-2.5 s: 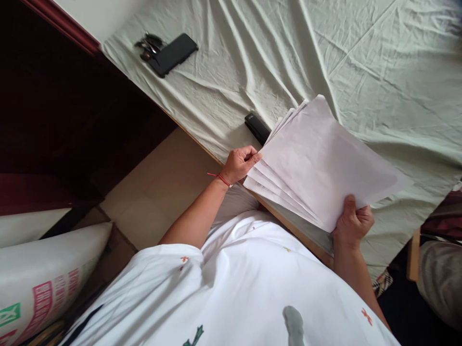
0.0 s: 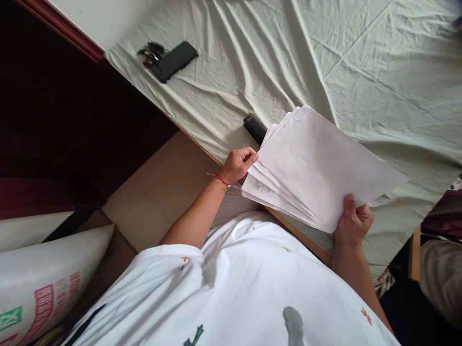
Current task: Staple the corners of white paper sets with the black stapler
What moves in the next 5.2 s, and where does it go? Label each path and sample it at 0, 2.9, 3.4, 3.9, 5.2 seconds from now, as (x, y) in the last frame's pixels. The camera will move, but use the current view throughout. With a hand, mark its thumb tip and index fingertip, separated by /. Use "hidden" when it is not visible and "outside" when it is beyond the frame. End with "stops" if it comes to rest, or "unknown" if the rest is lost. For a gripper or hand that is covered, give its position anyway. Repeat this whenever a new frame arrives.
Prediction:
stack of white paper sheets: (319, 169) (335, 183) (337, 190) (335, 170) (332, 162)
left hand: (261, 155)/(254, 163) (271, 169)/(266, 171) (272, 172)/(271, 168) (275, 163)/(270, 168) (255, 157)/(263, 155)
right hand: (350, 195)/(348, 192) (338, 196)/(347, 190) (340, 201)/(353, 196) (346, 196)/(350, 197) (343, 186)/(351, 186)

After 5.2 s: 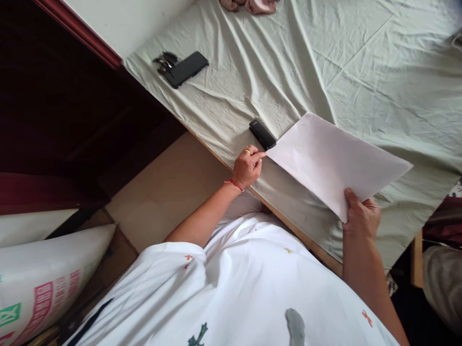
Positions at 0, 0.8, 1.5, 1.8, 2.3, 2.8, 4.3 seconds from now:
stack of white paper sheets: (334, 164) (330, 164) (341, 165) (336, 160) (319, 170) (322, 168) (327, 160)
left hand: (259, 159)/(267, 157) (258, 158)/(271, 144) (261, 161)/(274, 142) (260, 153)/(266, 149) (266, 160)/(265, 159) (265, 163)/(265, 160) (268, 161)/(260, 166)
right hand: (345, 188)/(351, 188) (338, 189)/(344, 190) (347, 194)/(356, 194) (349, 196)/(354, 194) (337, 197)/(340, 199) (347, 195)/(349, 191) (353, 193)/(354, 191)

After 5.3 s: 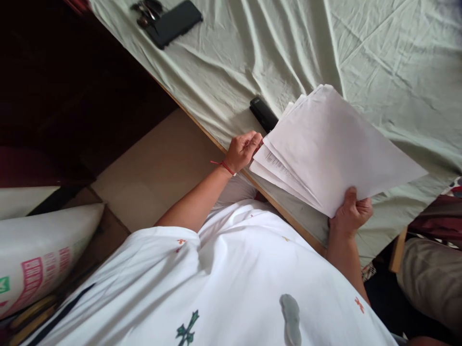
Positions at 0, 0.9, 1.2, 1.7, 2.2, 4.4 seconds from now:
stack of white paper sheets: (332, 152) (328, 145) (329, 147) (328, 146) (332, 153) (344, 170)
left hand: (261, 135)/(261, 148) (265, 144)/(259, 145) (265, 141)/(260, 139) (266, 138)/(260, 144) (268, 140)/(257, 147) (274, 147)/(274, 119)
right hand: (351, 187)/(352, 185) (352, 188)/(352, 185) (351, 188)/(351, 184) (351, 188)/(351, 185) (349, 188)/(345, 188) (346, 196)/(358, 198)

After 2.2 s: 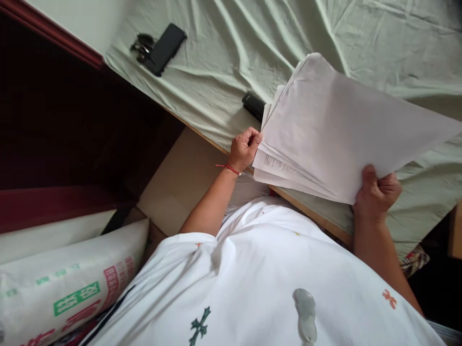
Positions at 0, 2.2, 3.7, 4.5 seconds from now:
stack of white paper sheets: (339, 132) (355, 147) (358, 137) (346, 143)
left hand: (265, 134)/(257, 144) (269, 140)/(265, 112) (275, 144)/(274, 140) (266, 140)/(268, 118)
right hand: (369, 166)/(366, 167) (366, 177)/(382, 176) (360, 168)/(364, 168) (353, 163)/(358, 161)

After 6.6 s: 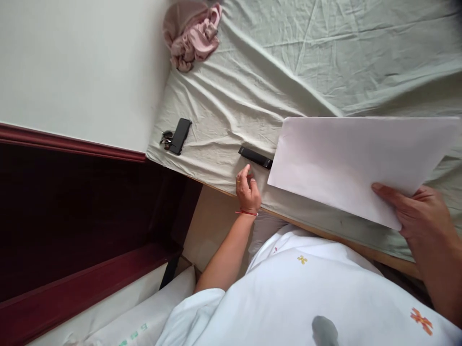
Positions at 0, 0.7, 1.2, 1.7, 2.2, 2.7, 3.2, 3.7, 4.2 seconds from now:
stack of white paper sheets: (354, 164) (327, 173) (328, 175) (332, 171) (339, 168) (338, 167) (343, 164) (341, 167) (344, 165)
left hand: (253, 178)/(253, 166) (264, 177)/(262, 184) (262, 176)/(258, 184) (260, 176)/(258, 186) (264, 181)/(262, 183) (261, 177)/(255, 187) (263, 182)/(259, 186) (259, 177)/(252, 189) (263, 182)/(262, 183)
right hand: (374, 189)/(380, 180) (357, 191)/(360, 183) (363, 187)/(364, 178) (368, 185)/(368, 177) (374, 183)/(373, 176) (375, 182)/(373, 177) (375, 182)/(373, 176) (374, 183)/(371, 178) (380, 181)/(372, 178)

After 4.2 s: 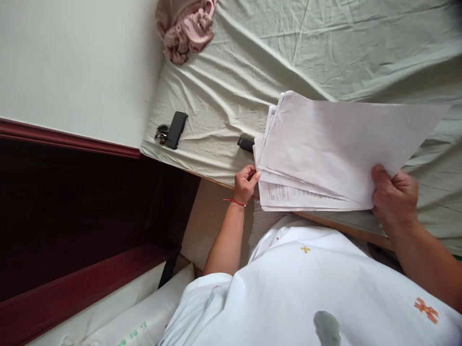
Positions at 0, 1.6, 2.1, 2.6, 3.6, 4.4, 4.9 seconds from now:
stack of white paper sheets: (339, 152) (339, 157) (338, 177) (341, 161) (341, 152) (341, 147) (342, 154)
left hand: (261, 172)/(260, 175) (253, 173)/(249, 169) (264, 179)/(263, 166) (268, 180)/(267, 171) (272, 175)/(271, 161) (268, 167)/(265, 163) (268, 165)/(270, 167)
right hand: (373, 165)/(365, 164) (367, 178)/(381, 164) (364, 181)/(354, 168) (353, 173)/(353, 163) (353, 168)/(362, 159) (361, 161)/(368, 158) (363, 167)/(372, 162)

